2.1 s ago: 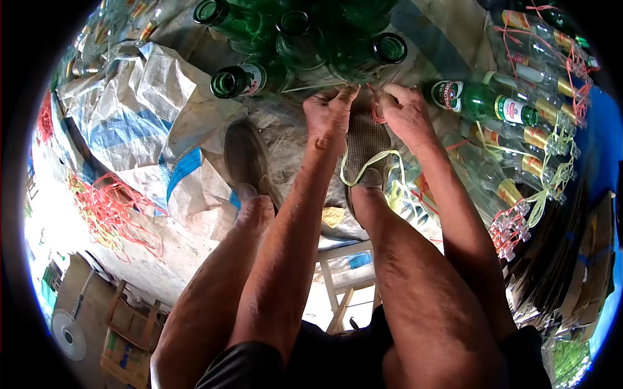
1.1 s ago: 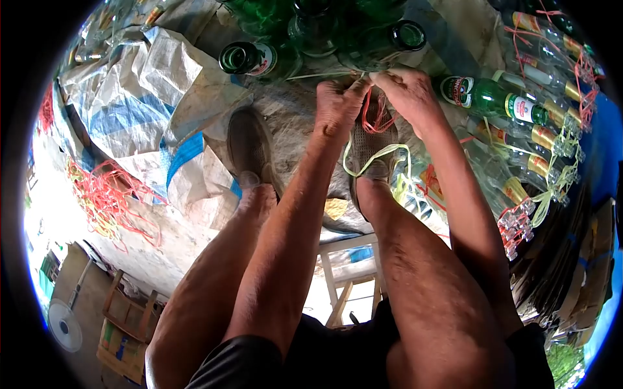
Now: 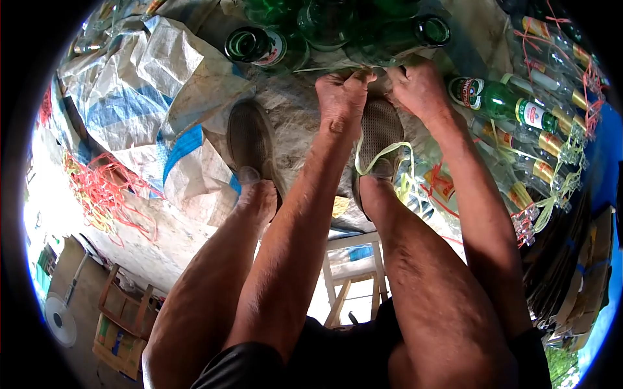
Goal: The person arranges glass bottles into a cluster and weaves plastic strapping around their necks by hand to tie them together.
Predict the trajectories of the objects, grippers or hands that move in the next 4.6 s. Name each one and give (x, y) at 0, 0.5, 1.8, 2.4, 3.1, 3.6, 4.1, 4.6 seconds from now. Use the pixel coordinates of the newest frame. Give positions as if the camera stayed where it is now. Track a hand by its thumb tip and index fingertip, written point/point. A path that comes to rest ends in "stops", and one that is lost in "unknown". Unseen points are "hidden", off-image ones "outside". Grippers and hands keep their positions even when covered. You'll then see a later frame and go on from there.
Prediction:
pale green plastic strap with red end: (359, 144) (360, 143) (353, 147) (354, 150) (369, 92) (368, 91) (367, 106) (364, 139)
left hand: (374, 73)/(367, 77) (374, 73)/(367, 78) (379, 77)/(380, 79) (360, 77)/(370, 87) (361, 77)/(364, 82) (362, 79)/(362, 80) (371, 80)/(368, 76) (377, 76)/(370, 74)
right hand: (391, 65)/(394, 63) (394, 64)/(395, 64) (394, 74)/(387, 79) (372, 72)/(371, 74) (371, 75)/(369, 75) (372, 75)/(370, 78) (377, 75)/(374, 79) (379, 78)/(375, 81)

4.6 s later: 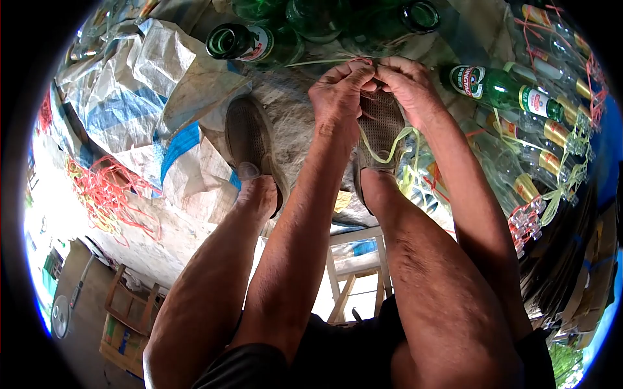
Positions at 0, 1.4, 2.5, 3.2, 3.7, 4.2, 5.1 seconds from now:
pale green plastic strap with red end: (362, 131) (353, 154) (359, 135) (360, 137) (357, 138) (347, 138) (347, 153)
left hand: (373, 65)/(366, 64) (372, 67)/(367, 63) (370, 65)/(366, 63) (368, 63)/(365, 64) (371, 67)/(368, 63) (361, 71)/(351, 73) (359, 78)/(356, 86)
right hand: (376, 67)/(372, 71) (377, 64)/(374, 62) (378, 67)/(369, 67) (377, 69)/(369, 76) (380, 62)/(378, 66) (383, 53)/(386, 54) (383, 54)/(381, 60)

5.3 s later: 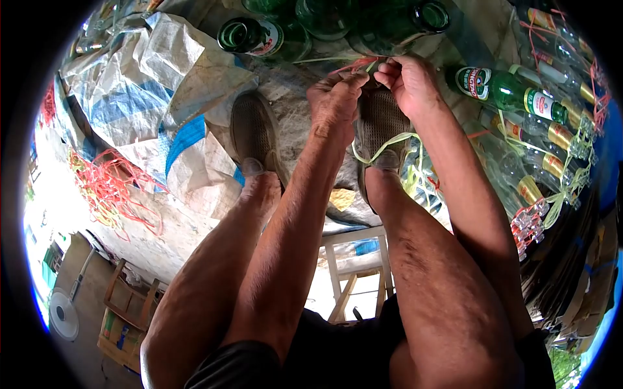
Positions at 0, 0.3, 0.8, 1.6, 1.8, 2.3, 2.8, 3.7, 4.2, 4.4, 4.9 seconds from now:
pale green plastic strap with red end: (354, 148) (355, 150) (341, 135) stops
green beer bottle with white neck label: (270, 39) (270, 39) (270, 39) (257, 35) (256, 36) (247, 34) (246, 32) (241, 35) (242, 35) (243, 38) (246, 41)
plain green glass bottle: (325, 17) (325, 17) (325, 17) (333, 9) (336, 12) (328, 18) (330, 21) (331, 31) (332, 24) (334, 29) (331, 36)
left hand: (365, 74)/(362, 78) (366, 76)/(361, 70) (329, 89)/(324, 92) (268, 31)/(239, 18) (267, 33)/(236, 22) (259, 32)/(230, 22) (262, 33)/(229, 22) (251, 35)/(233, 20) (253, 36)/(236, 19) (255, 37)/(238, 19) (258, 36)/(243, 14)
right hand: (389, 52)/(387, 54) (391, 56)/(389, 54) (370, 87)/(372, 98) (310, 7)/outside (312, 7)/outside (327, 33)/(283, 3) (329, 32)/(293, 1) (324, 53)/(289, 23) (330, 44)/(345, 17) (330, 50)/(342, 23) (339, 64)/(331, 42)

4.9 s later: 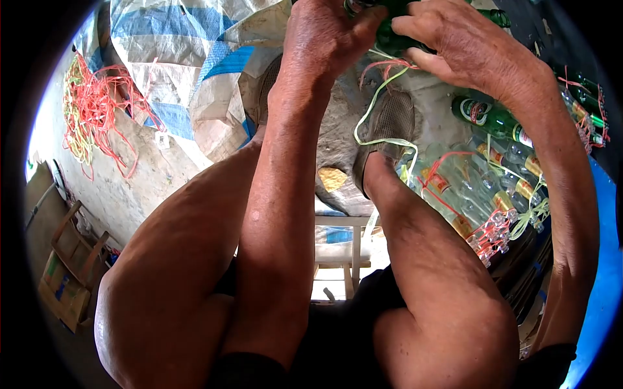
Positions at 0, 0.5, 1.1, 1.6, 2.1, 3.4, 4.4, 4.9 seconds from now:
plain green glass bottle: (397, 37) (403, 41) (395, 43) (397, 40) (395, 38) (413, 46) stops
left hand: (377, 9)/outside (377, 17)/outside (380, 17)/outside (378, 22)/outside (367, 25)/outside (433, 65)/(424, 32) (427, 63)/(423, 38) (426, 64)/(424, 38)
right hand: (419, 54)/(423, 39) (420, 58)/(425, 37) (408, 52)/(408, 29) (409, 52)/(422, 31) (409, 65)/(405, 25) outside outside outside

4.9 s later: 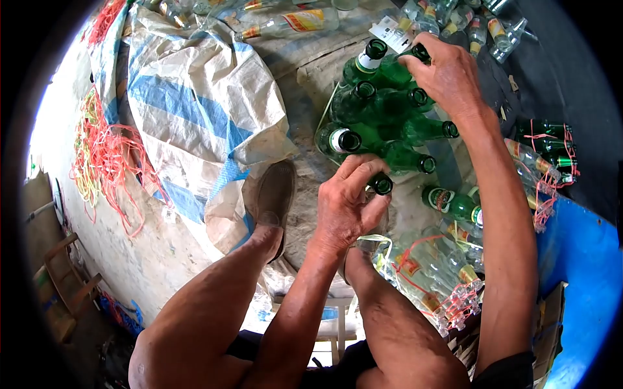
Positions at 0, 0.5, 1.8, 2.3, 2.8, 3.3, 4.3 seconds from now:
green beer bottle with body and neck labels: (459, 205) (459, 205) (459, 205) (464, 213) (530, 263) (555, 254) (424, 157)
left hand: (385, 190)/(384, 170) (385, 190)/(384, 170) (389, 189)/(387, 171) (391, 193)/(387, 172) (392, 202)/(382, 170) (381, 201)/(369, 175) (387, 198)/(376, 172)
right hand: (404, 57)/(414, 43) (405, 67)/(424, 41) (472, 139)/(481, 119) (480, 224)/(490, 218) (561, 271)/(565, 267) (611, 257)/(609, 237) (459, 143)/(471, 132)

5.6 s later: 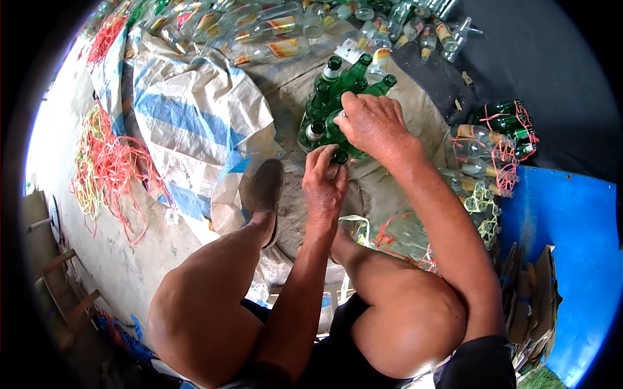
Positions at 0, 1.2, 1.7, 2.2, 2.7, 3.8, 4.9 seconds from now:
green beer bottle with body and neck labels: (337, 124) (336, 123) (342, 142) stops
plain green glass bottle: (337, 158) (337, 154) (359, 181) hidden hidden hidden hidden
right hand: (339, 118)/(354, 110) (349, 128)/(348, 112) (434, 203)/(439, 193) outside unknown

